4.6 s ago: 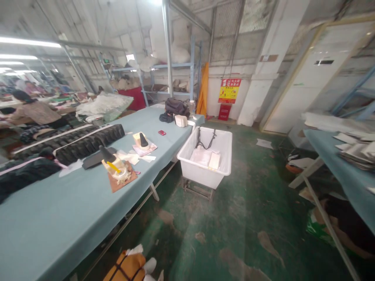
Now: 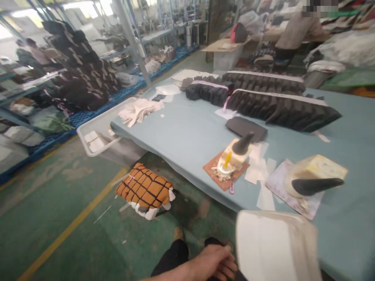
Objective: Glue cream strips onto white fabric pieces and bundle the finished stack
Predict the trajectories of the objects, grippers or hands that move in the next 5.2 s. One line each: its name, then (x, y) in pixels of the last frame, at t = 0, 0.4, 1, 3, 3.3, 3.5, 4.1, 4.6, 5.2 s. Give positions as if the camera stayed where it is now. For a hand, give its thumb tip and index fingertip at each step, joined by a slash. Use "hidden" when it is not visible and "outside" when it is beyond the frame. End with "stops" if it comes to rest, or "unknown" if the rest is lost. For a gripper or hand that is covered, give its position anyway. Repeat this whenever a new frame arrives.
stack of cream rounded fabric panels: hidden (182, 184) (186, 128) (183, 131) (184, 131) (186, 131) (170, 130) (162, 132) (164, 134)
black fabric tie strap: hidden (186, 192) (186, 125) (189, 128) (190, 127) (190, 128) (172, 126) (162, 131) (165, 132)
left hand: (230, 246)/(238, 267) (169, 189)/(169, 196) (166, 139)/(160, 135) (156, 129)/(158, 128) unknown

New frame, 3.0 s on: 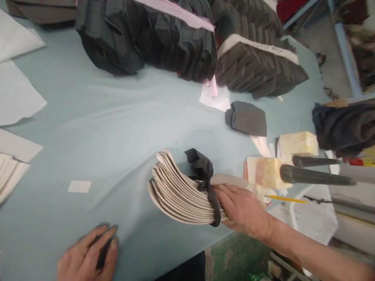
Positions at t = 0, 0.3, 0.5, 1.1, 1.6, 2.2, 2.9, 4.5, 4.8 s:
stack of cream rounded fabric panels: (202, 201) (201, 196) (198, 187) (179, 225) (167, 248) (165, 235) stops
black fabric tie strap: (207, 183) (208, 181) (208, 182) (186, 229) (173, 265) (170, 247) (189, 274) (171, 273) (172, 264)
right hand: (216, 208)/(209, 196) (219, 206)/(211, 197) (216, 201)/(215, 196) (196, 246)/(184, 235) (182, 247)/(172, 241) (176, 247)/(179, 244) outside/(185, 259) unknown

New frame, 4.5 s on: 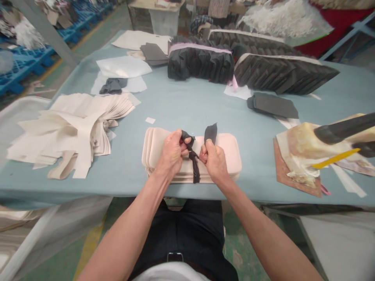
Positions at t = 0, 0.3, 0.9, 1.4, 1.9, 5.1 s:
black fabric tie strap: (194, 155) (193, 154) (199, 157) (203, 154) (201, 149) hidden
left hand: (184, 126)/(182, 138) (166, 116)/(164, 125) (189, 121)/(195, 121) (196, 156)/(196, 156) (193, 151)/(192, 138) unknown

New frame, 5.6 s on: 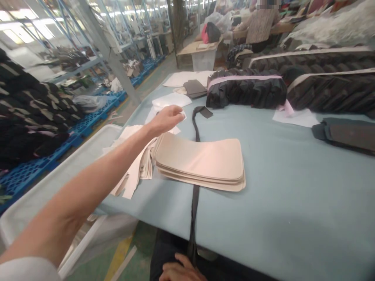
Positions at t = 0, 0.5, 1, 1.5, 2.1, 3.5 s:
stack of cream rounded fabric panels: (198, 162) (195, 160) (197, 160) (204, 152) (224, 202) (208, 182)

